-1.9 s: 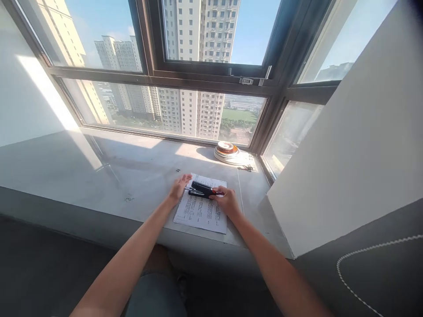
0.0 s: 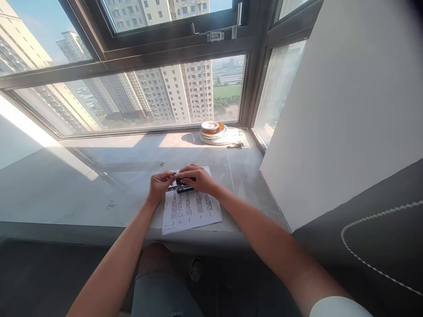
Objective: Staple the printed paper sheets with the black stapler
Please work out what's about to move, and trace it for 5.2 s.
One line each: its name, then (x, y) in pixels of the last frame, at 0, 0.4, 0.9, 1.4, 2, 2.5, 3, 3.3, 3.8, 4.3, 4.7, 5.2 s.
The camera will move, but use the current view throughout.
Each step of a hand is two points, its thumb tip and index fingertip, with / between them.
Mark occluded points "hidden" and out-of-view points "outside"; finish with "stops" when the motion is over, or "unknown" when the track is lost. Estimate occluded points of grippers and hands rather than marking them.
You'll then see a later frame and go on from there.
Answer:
black stapler: (186, 184) (186, 185) (187, 185) (192, 183) (187, 185) (188, 180) (190, 178) (190, 177) (193, 179) (200, 165) (197, 170) (194, 172)
left hand: (179, 177)/(178, 175) (181, 180)/(181, 177) (181, 179)/(183, 177) (187, 189)/(188, 179) (163, 166)/(166, 164) (163, 170)/(168, 167) (168, 169)/(171, 167) (178, 174)/(179, 171) (171, 172)/(177, 170) (186, 182)/(189, 179) (175, 170)/(174, 168) (178, 173)/(180, 169)
right hand: (180, 180)/(174, 177) (181, 177)/(176, 178) (184, 171)/(182, 175) (225, 164)/(221, 165) (184, 192)/(177, 180) (189, 183)/(181, 174) (191, 182)/(184, 173) (191, 182)/(184, 173) (192, 179)/(187, 172) (199, 165)/(197, 158) (196, 172)/(192, 165) (196, 175)/(190, 168)

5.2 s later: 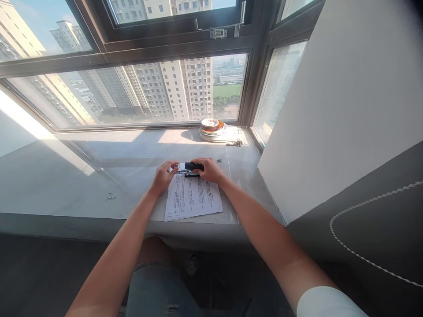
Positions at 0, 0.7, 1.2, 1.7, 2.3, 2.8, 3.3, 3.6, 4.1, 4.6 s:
black stapler: (194, 168) (194, 169) (193, 169) (195, 170) (187, 174) (209, 178) (214, 180) stops
printed paper sheets: (193, 191) (193, 191) (193, 191) (193, 191) (193, 191) (200, 203) (212, 200) (183, 192) (158, 192) (201, 197)
left hand: (177, 168)/(180, 164) (181, 172)/(182, 171) (181, 172)/(183, 171) (181, 176)/(180, 168) (173, 164)/(172, 165) (166, 161)/(171, 164) (149, 181)/(146, 175) (141, 182)/(140, 175) (134, 182)/(136, 178) (134, 183)/(137, 178)
right hand: (195, 170)/(189, 164) (194, 171)/(189, 163) (194, 170)/(189, 163) (195, 172)/(189, 165) (185, 176)/(182, 168) (210, 175)/(208, 168) (212, 169)/(212, 162) (188, 165)/(190, 157) (163, 167)/(163, 157) (196, 170)/(194, 162)

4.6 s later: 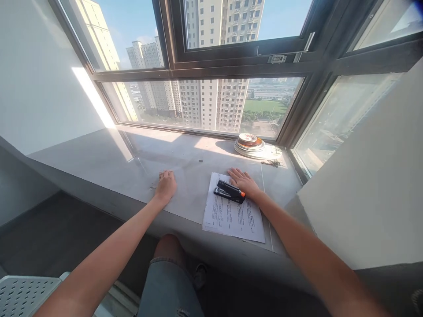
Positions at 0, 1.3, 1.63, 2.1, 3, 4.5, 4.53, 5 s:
black stapler: (229, 192) (228, 186) (224, 186) (251, 166) (246, 170) (244, 173) (244, 173) (244, 170)
left hand: (173, 177)/(175, 174) (231, 172)/(226, 173) (231, 172)/(224, 175) (231, 171)/(228, 175) (233, 173)/(224, 175) stops
right hand: (230, 180)/(228, 172) (227, 192)/(223, 178) (231, 183)/(221, 175) (255, 167)/(249, 157) (244, 169)/(239, 164) (239, 170)/(235, 170) (238, 171)/(235, 170) (243, 172)/(238, 166)

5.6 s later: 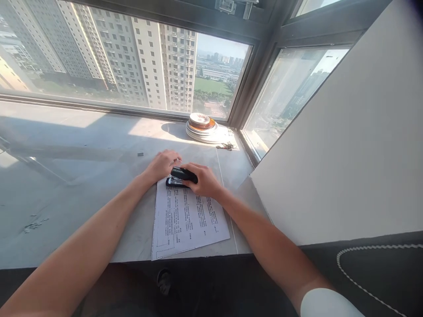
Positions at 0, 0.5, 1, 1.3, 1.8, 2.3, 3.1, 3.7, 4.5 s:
black stapler: (182, 177) (188, 167) (190, 168) (189, 167) (190, 162) (191, 156) (191, 176) (183, 178) (190, 176)
printed paper sheets: (188, 215) (192, 192) (188, 192) stops
left hand: (179, 161)/(182, 162) (178, 151)/(182, 155) (178, 157)/(181, 158) (172, 153)/(176, 154) (167, 146)/(173, 149) (171, 148)/(177, 149) (176, 150)/(175, 148) (185, 164)/(184, 159) (173, 150)/(177, 147)
right hand: (185, 180)/(179, 167) (186, 172)/(181, 157) (198, 161)/(188, 157) (198, 162)/(187, 158) (192, 167)/(184, 157) (195, 163)/(182, 161) (190, 174)/(185, 165) (184, 171)/(171, 165) (201, 157)/(196, 155)

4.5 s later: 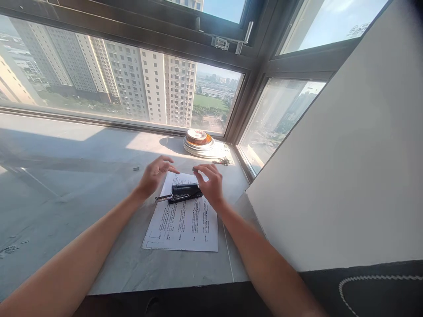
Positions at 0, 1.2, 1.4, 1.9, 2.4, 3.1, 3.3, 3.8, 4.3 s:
black stapler: (185, 193) (191, 183) (199, 179) (196, 178) (194, 180) stops
left hand: (169, 166)/(173, 163) (164, 163)/(169, 160) (167, 164)/(171, 162) (174, 169)/(176, 167) (179, 180)/(180, 180) (179, 181)/(181, 181) (177, 176)/(181, 176) (172, 168)/(173, 173) (166, 172)/(173, 175)
right hand: (197, 173)/(192, 171) (190, 189)/(189, 179) (198, 182)/(197, 174) (195, 182)/(194, 174) stops

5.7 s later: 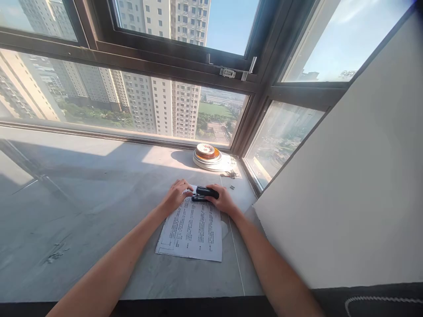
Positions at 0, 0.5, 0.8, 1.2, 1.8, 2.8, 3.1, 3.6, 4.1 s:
black stapler: (206, 194) (206, 193) (206, 193) (207, 195) (186, 209) (195, 211) stops
printed paper sheets: (192, 226) (192, 226) (192, 226) (192, 226) (192, 226) (198, 226) (153, 232) (183, 240) (204, 237)
left hand: (193, 191)/(193, 191) (195, 194)/(195, 193) (193, 195)/(193, 193) (191, 199)/(193, 192) (170, 173)/(176, 183) (145, 184)/(150, 193) (97, 228)/(109, 220) (100, 228)/(111, 222) (122, 204)/(129, 196)
right hand: (206, 197)/(204, 189) (206, 197)/(204, 189) (206, 197)/(205, 189) (206, 199)/(204, 191) (188, 212)/(187, 201) (196, 190)/(194, 183) (157, 192)/(157, 179) (180, 199)/(178, 186) (200, 195)/(197, 188)

